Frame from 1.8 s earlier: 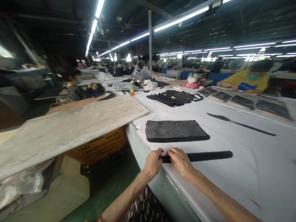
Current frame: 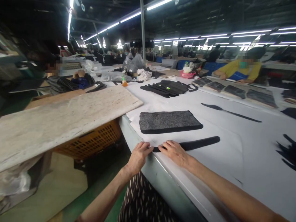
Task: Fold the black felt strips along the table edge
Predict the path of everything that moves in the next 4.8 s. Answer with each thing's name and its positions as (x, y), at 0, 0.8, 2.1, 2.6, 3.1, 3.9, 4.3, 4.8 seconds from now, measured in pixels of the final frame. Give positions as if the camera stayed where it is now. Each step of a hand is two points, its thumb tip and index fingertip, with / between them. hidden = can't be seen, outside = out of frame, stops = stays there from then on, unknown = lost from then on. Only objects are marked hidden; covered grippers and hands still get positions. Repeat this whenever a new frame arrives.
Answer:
black felt strip: (187, 146) (181, 147) (160, 155) (154, 157) (150, 160) (154, 156) (141, 163) (139, 165)
left hand: (146, 150)/(154, 148) (144, 146)/(146, 153) (132, 161)/(130, 167) (128, 165)/(126, 171) (121, 171)/(119, 179) (151, 155)/(148, 161) (144, 159)/(140, 165) (142, 161)/(138, 168)
right hand: (164, 148)/(161, 148) (160, 151)/(157, 151) (172, 151)/(169, 154) (172, 151)/(169, 154) (160, 153)/(159, 157) (168, 150)/(168, 154) (160, 155)/(161, 158) (163, 154)/(163, 158)

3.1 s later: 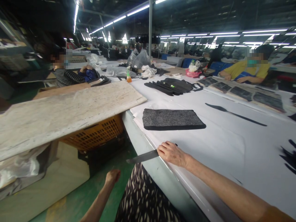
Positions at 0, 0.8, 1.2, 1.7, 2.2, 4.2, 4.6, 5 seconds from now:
black felt strip: (152, 155) (156, 152) (143, 158) (141, 159) (137, 162) (230, 131) outside hidden
left hand: (123, 164)/(121, 171) (153, 150)/(150, 156) (146, 154)/(142, 160) (144, 156)/(140, 162) (140, 158)/(136, 166) unknown
right hand: (162, 149)/(161, 153) (170, 147)/(169, 151) (162, 151)/(162, 154) (165, 150)/(164, 154) (172, 150)/(169, 155) (263, 136)/(265, 141) outside outside/(293, 157)

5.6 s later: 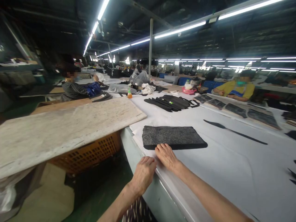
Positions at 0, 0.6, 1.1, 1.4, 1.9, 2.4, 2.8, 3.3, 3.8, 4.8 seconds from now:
black felt strip: hidden hidden (173, 150) (175, 149) (221, 161) (289, 179) (208, 160) (190, 163) stops
left hand: (154, 165)/(156, 170) (158, 165)/(161, 168) (150, 159)/(153, 155) (150, 157)/(154, 153) (145, 154)/(155, 148) (147, 155)/(155, 148) (169, 159)/(170, 162) (162, 170)/(164, 159) (155, 165)/(161, 163) (154, 169)/(156, 170)

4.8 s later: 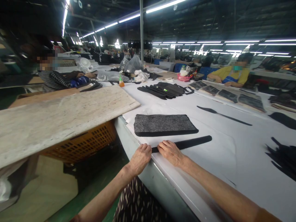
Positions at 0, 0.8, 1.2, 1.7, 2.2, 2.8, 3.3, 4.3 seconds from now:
black felt strip: (181, 145) (183, 149) (178, 149) (173, 151) (159, 157) (145, 165) (140, 169) (139, 168)
left hand: (147, 153)/(149, 154) (136, 156)/(147, 149) (143, 149)/(141, 157) (137, 154)/(136, 161) (128, 162)/(126, 168) (119, 170)/(115, 177) unknown
right hand: (161, 148)/(160, 151) (164, 151)/(158, 150) (154, 152)/(151, 153) (159, 151)/(157, 154) (168, 154)/(165, 157) (164, 157)/(162, 161) (157, 159)/(156, 163) (161, 158)/(161, 161)

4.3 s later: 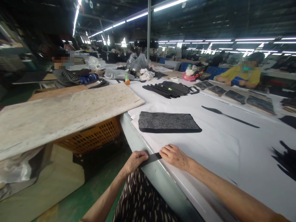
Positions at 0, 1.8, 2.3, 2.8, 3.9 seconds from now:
left hand: (149, 156)/(147, 162) (143, 153)/(141, 159) (141, 155)/(141, 160) (148, 147)/(150, 150) (149, 141)/(153, 138)

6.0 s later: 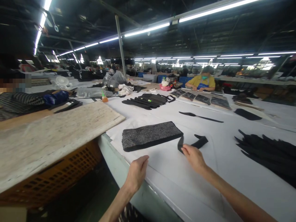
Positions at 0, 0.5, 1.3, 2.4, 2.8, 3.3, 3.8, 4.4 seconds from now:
black felt strip: (192, 146) (173, 156) (172, 157) (173, 157) (175, 160) (166, 160) (161, 166) (146, 174)
left hand: (144, 160)/(149, 158) (144, 165)/(144, 160) (137, 166)/(143, 167) (133, 175)/(141, 169) (128, 175)/(139, 169) (131, 168)/(129, 177) (124, 176)/(123, 183) (113, 187)/(110, 196)
right hand: (184, 148)/(184, 153) (158, 168)/(154, 168) (152, 162)/(151, 165) (152, 166)/(147, 166) (156, 166)/(150, 166) (143, 169)/(139, 170) (153, 166)/(150, 170) (160, 166)/(156, 170)

